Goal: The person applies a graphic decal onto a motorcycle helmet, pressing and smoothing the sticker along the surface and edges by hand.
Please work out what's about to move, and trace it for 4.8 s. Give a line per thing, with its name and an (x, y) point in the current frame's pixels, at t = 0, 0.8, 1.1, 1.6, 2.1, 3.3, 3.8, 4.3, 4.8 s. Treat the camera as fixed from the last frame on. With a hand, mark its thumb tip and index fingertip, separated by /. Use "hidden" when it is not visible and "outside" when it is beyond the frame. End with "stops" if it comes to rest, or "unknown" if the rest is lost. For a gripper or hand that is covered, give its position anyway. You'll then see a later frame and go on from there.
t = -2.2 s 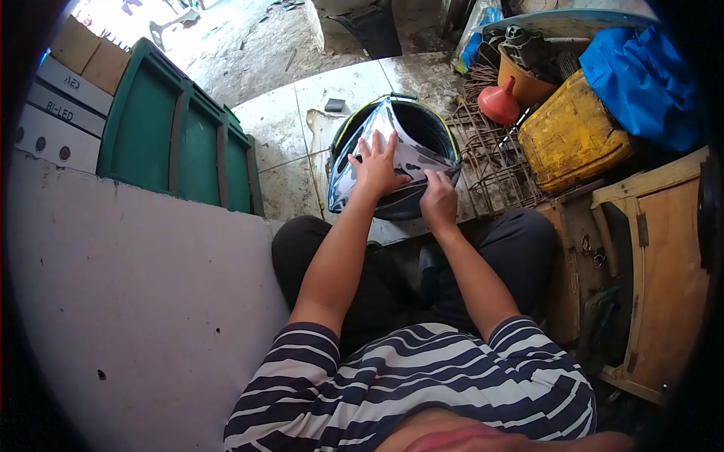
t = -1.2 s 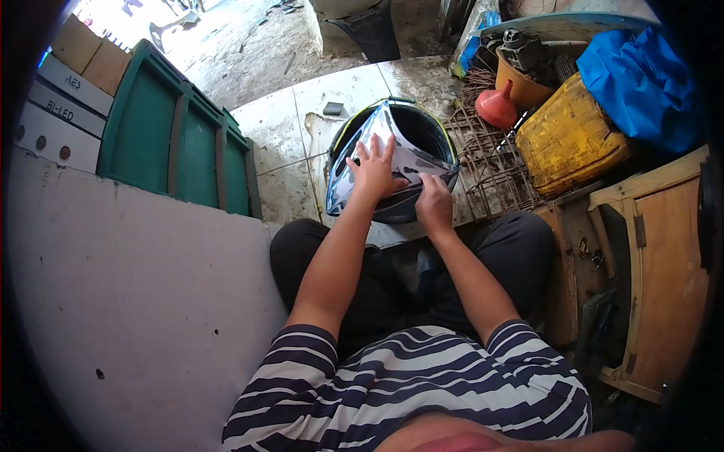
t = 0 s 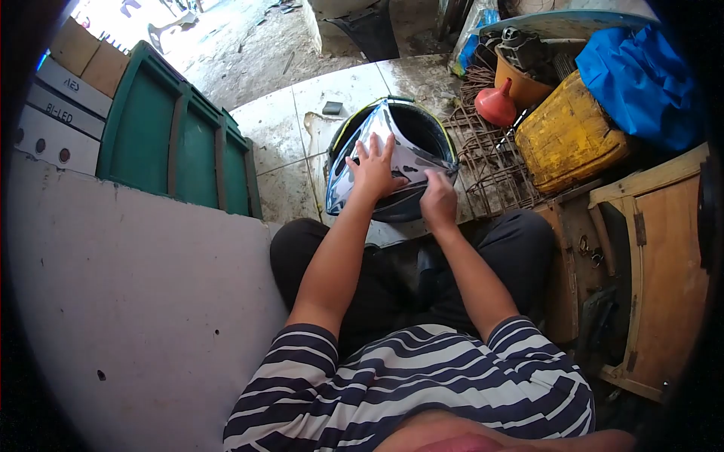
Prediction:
small gray sandpaper piece: hidden (439, 166) (441, 166) hidden hidden (443, 173) (456, 165) (453, 166) (447, 168)
right hand: (434, 181)/(428, 170) (440, 171)/(438, 160) (443, 167)/(440, 157) (434, 178)/(429, 168) (442, 170)/(437, 162) (442, 178)/(446, 160) (455, 167)/(457, 155) (453, 167)/(456, 153) (448, 172)/(450, 155)

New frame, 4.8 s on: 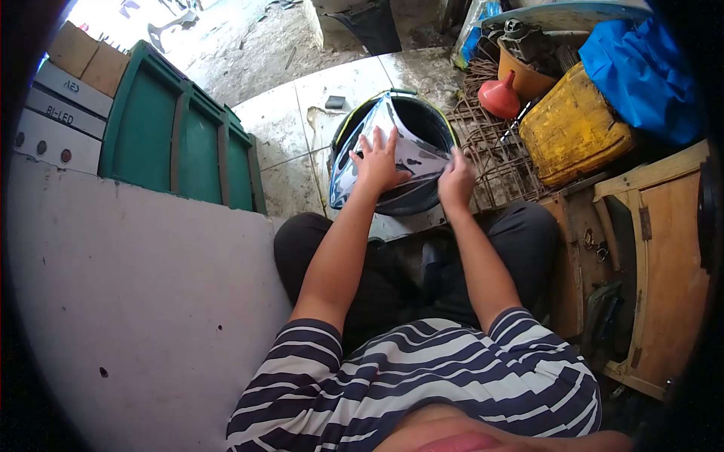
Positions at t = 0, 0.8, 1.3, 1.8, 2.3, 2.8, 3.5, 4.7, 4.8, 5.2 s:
small gray sandpaper piece: (451, 160) (465, 152) (445, 163) (449, 161) (453, 158) (453, 159) (452, 159) (457, 160) (448, 164) (439, 167)
right hand: (452, 164)/(454, 147) (463, 156)/(468, 141) (447, 164)/(447, 149) (447, 161)/(447, 147) (455, 160)/(455, 146) (439, 169)/(438, 156) (451, 164)/(455, 148) (453, 163)/(461, 147) (444, 169)/(451, 152) (439, 172)/(443, 155)

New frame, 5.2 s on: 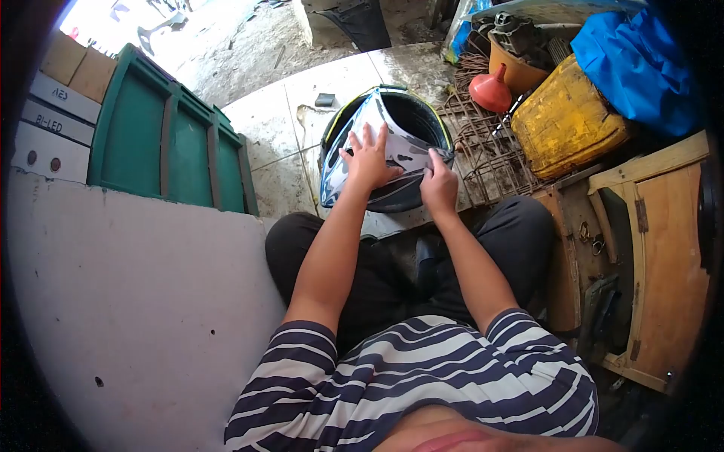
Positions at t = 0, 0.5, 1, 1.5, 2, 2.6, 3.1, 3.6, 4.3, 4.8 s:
small gray sandpaper piece: (430, 163) (436, 157) (433, 161) (434, 159) (443, 156) (439, 157) (441, 155) (443, 154) hidden hidden
right hand: (431, 167)/(434, 150) (438, 159)/(439, 142) (431, 166)/(434, 149) (435, 161)/(436, 144) (443, 159)/(445, 142) (439, 160)/(440, 144) (430, 166)/(427, 152) (445, 158)/(443, 145) (438, 161)/(439, 140) (443, 157)/(444, 137)

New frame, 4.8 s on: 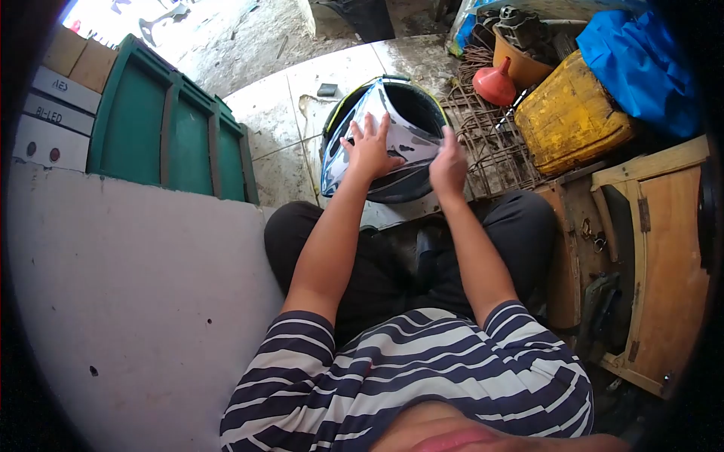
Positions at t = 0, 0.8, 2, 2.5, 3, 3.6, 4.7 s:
small gray sandpaper piece: hidden hidden (434, 152) (453, 142) (437, 154) (433, 156) (455, 142)
right hand: (445, 149)/(446, 128) (439, 148)/(437, 129) (437, 154)/(437, 135) (451, 148)/(455, 130) (442, 154)/(444, 139) (436, 157)/(436, 144) (454, 145)/(457, 132)

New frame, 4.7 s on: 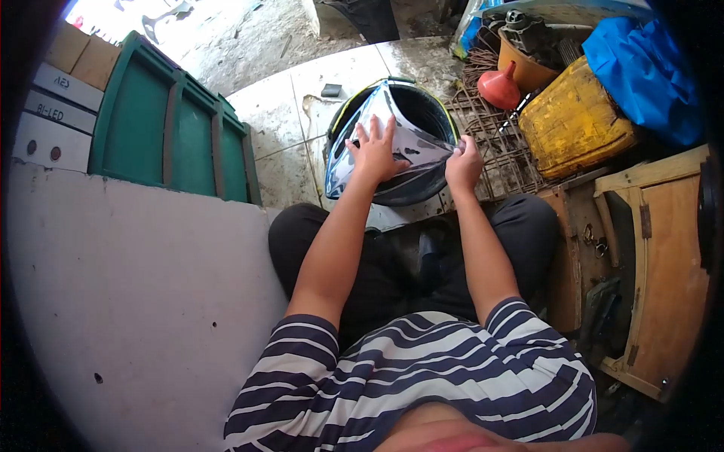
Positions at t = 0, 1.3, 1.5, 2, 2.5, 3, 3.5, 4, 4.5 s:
small gray sandpaper piece: (460, 146) (441, 156) (458, 148) (449, 151) (436, 156) (458, 147) (446, 151) (448, 150) (464, 145)
right hand: (459, 149)/(462, 136) (447, 157)/(449, 142) (456, 151)/(459, 139) (450, 155)/(450, 141) (437, 160)/(437, 144) (457, 149)/(458, 136) (449, 154)/(451, 137) (448, 154)/(450, 139) (463, 148)/(467, 133)

